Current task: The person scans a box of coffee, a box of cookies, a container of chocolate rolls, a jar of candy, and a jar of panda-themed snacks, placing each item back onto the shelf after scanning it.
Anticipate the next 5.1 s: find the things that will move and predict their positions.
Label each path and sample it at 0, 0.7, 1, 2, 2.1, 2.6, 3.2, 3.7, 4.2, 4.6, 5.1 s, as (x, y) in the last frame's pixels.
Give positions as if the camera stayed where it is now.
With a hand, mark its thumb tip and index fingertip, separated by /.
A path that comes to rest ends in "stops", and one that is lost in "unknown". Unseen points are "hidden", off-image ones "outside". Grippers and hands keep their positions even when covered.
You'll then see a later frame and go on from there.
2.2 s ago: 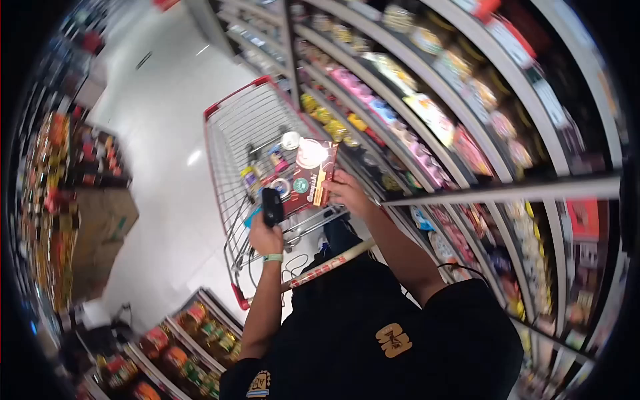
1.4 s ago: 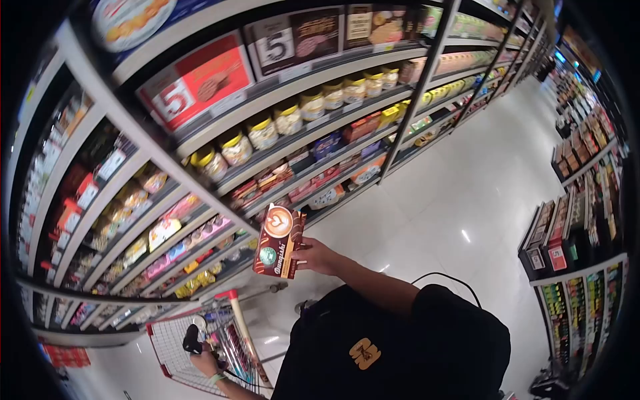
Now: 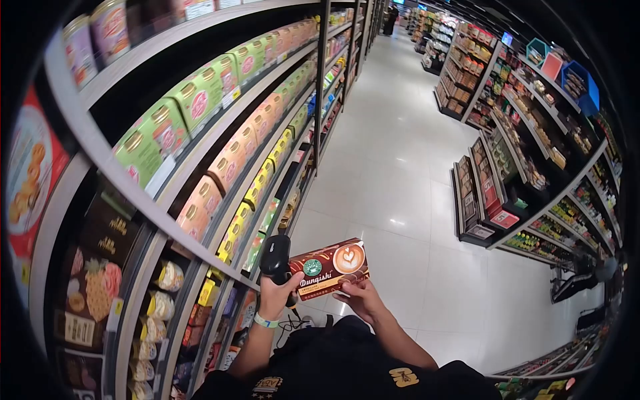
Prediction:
brown Dungishi coffee box: (329, 269) (369, 134) (384, 120) (391, 70) (390, 64) (383, 53) (384, 44) (386, 39) (386, 37) (382, 31) (374, 32)
black handheld barcode scanner: (277, 260) (342, 117) (362, 107) (379, 59) (378, 53) (371, 46) (374, 38) (376, 34) (378, 32) (374, 27) (367, 29)
left hand: (304, 274)/(298, 271) (359, 131)/(353, 126) (375, 116)/(369, 113) (387, 63)/(384, 63) (385, 57)/(383, 57) (377, 48)/(376, 49) (379, 40)/(377, 41) (381, 35)/(379, 36) (382, 32)/(380, 34) (377, 27)/(376, 28) (370, 29)/(370, 30)
right hand: (346, 285)/(343, 276) (384, 137)/(379, 140) (397, 122)/(394, 125) (402, 75)/(398, 77) (400, 68)/(396, 70) (393, 54)/(390, 56) (393, 46)/(390, 48) (393, 40)/(390, 41) (393, 38)/(391, 39) (389, 32)/(387, 34) (378, 32)/(377, 33)

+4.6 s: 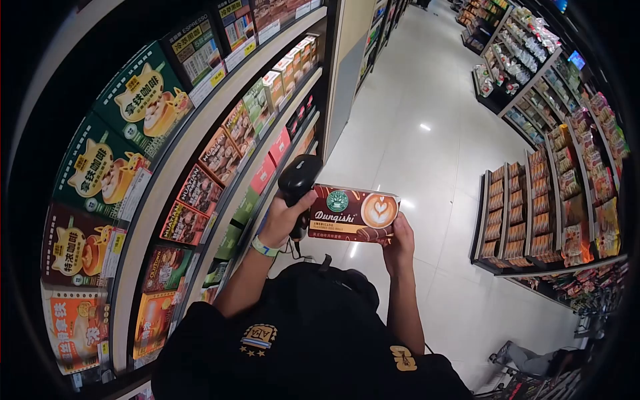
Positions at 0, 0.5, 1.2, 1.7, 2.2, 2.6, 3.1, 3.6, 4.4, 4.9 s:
brown Dungishi coffee box: (353, 215) (318, 169) (323, 214) (278, 303) (259, 323) (262, 299) (270, 274) (255, 328) (246, 371) (234, 383)
black handheld barcode scanner: (299, 180) (267, 164) (283, 245) (247, 342) (228, 359) (225, 333) (227, 306) (229, 365) outside outside
left hand: (315, 189)/(315, 186) (283, 164)/(286, 168) (310, 232)/(296, 241) (264, 328)/(261, 330) (242, 348)/(245, 349) (237, 325)/(242, 324) (241, 299)/(247, 301) (236, 359)/(244, 356) (244, 399)/(238, 394) outside
right hand: (401, 218)/(386, 210) (352, 152)/(343, 157) (338, 188)/(333, 186) (289, 271)/(286, 266) (268, 289)/(268, 284) (276, 266)/(274, 263) (282, 241)/(279, 243) (255, 291)/(255, 292) (231, 340)/(234, 342) (218, 358)/(223, 357)

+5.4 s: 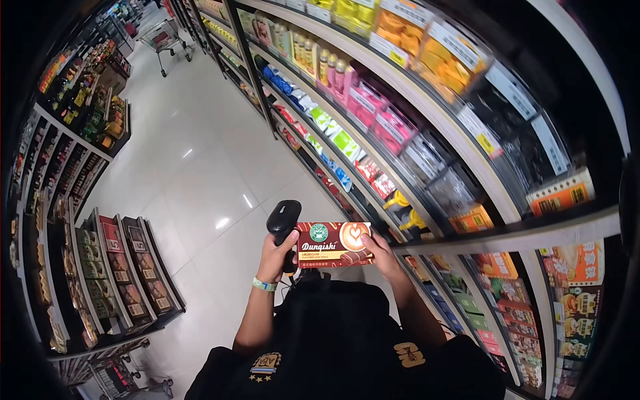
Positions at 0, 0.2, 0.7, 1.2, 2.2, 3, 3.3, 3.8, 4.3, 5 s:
brown Dungishi coffee box: (335, 244) (295, 213) (237, 152) (203, 92) (178, 51) (179, 29) (172, 26) (166, 28) (170, 23) (181, 16)
black handheld barcode scanner: (283, 221) (242, 191) (197, 135) (173, 86) (162, 48) (166, 30) (160, 27) (155, 29) (159, 23) (167, 16)
left hand: (299, 231)/(299, 229) (256, 201)/(259, 201) (209, 138)/(209, 140) (181, 85)/(182, 88) (166, 45)/(168, 49) (169, 28)/(170, 31) (163, 24)/(164, 27) (158, 26)/(158, 30) (163, 21)/(163, 24) (168, 16)/(168, 17)
right hand: (365, 234)/(357, 230) (323, 204)/(318, 201) (263, 127)/(256, 136) (218, 68)/(215, 80) (189, 38)/(187, 44) (187, 21)/(186, 26) (179, 19)/(179, 21) (172, 22)/(172, 25) (173, 19)/(174, 20) (179, 17)/(183, 15)

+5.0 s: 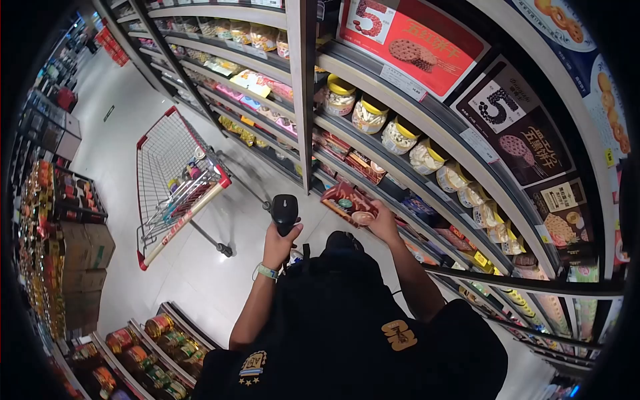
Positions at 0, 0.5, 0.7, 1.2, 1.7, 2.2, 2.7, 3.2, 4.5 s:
brown Dungishi coffee box: (349, 203) (361, 164) stops
black handheld barcode scanner: (285, 214) (259, 197) (248, 192) (134, 201) (169, 231) (176, 223) (181, 221) (153, 203) (149, 207)
light blue cookie box: (172, 212) (172, 212) (172, 212) (172, 212) (172, 212) (172, 212) (172, 212) (172, 212) (172, 189)
left hand: (303, 224)/(296, 218) (280, 207)/(276, 202) (268, 202)/(264, 197) (146, 215)/(137, 203) (176, 243)/(172, 237) (180, 235)/(176, 227) (187, 234)/(184, 229) (157, 215)/(151, 207) (154, 214)/(150, 209)
right hand: (361, 217)/(370, 204) (383, 176)/(389, 166) (385, 175)/(390, 167) (377, 202)/(390, 190) (357, 251)/(362, 244) (324, 222)/(324, 211) (300, 196)/(297, 190) (199, 152)/(194, 150) (178, 192)/(184, 195)

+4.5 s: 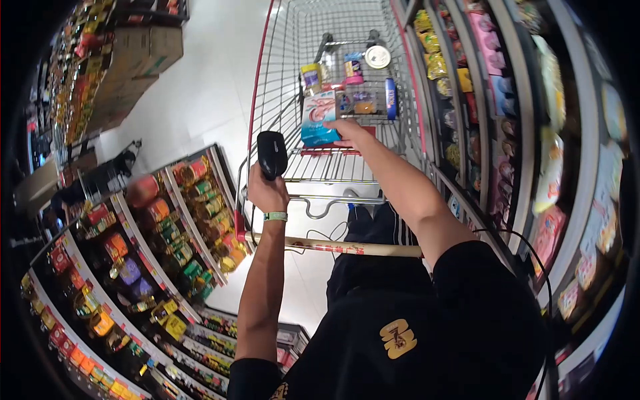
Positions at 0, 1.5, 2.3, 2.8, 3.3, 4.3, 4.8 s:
black handheld barcode scanner: (271, 156) (406, 332) (461, 335) (453, 338) (451, 335) (446, 332) (444, 336)
light blue cookie box: (320, 119) (450, 336) (465, 340) (478, 331) hidden hidden hidden
left hand: (277, 176)/(272, 162) (405, 338)/(403, 323) (451, 342)/(452, 335) (442, 345)/(443, 340) (439, 341)/(443, 337) (434, 339)/(439, 334) (433, 342)/(437, 338)
right hand: (325, 125)/(328, 124) (470, 344)/(465, 331) (456, 346)/(469, 346) (471, 335)/(483, 339) (483, 315)/(487, 312) (491, 291)/(493, 288) (489, 295)/(491, 292)

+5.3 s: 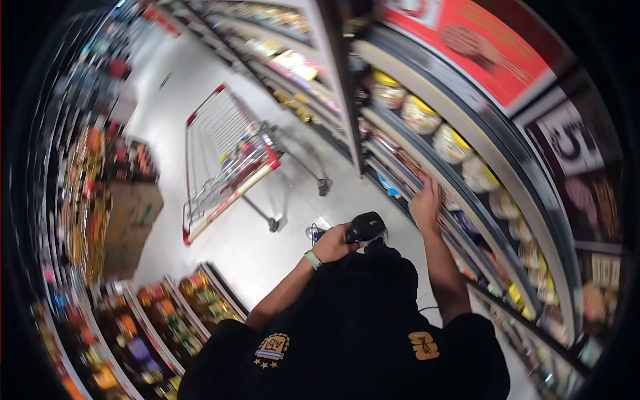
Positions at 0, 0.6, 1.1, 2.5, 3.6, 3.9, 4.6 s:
black handheld barcode scanner: (365, 228) (225, 218) (195, 207) (216, 164) (159, 189) (168, 204) (276, 203)
dark blue chocolate Rolls box: hidden (260, 143) (260, 143) (264, 140) (212, 128) (211, 155) (316, 216)
left hand: (364, 246)/(364, 231) (230, 234)/(218, 222) (198, 220)/(189, 210) (219, 161)/(220, 164) (164, 194)/(169, 188) (177, 209)/(178, 207) (291, 230)/(292, 218)
right hand: (423, 192)/(423, 179) (390, 227)/(389, 227) (347, 220)/(347, 218) (262, 149)/(272, 143) (218, 133)/(223, 132) (215, 173)/(219, 160) (330, 228)/(349, 198)

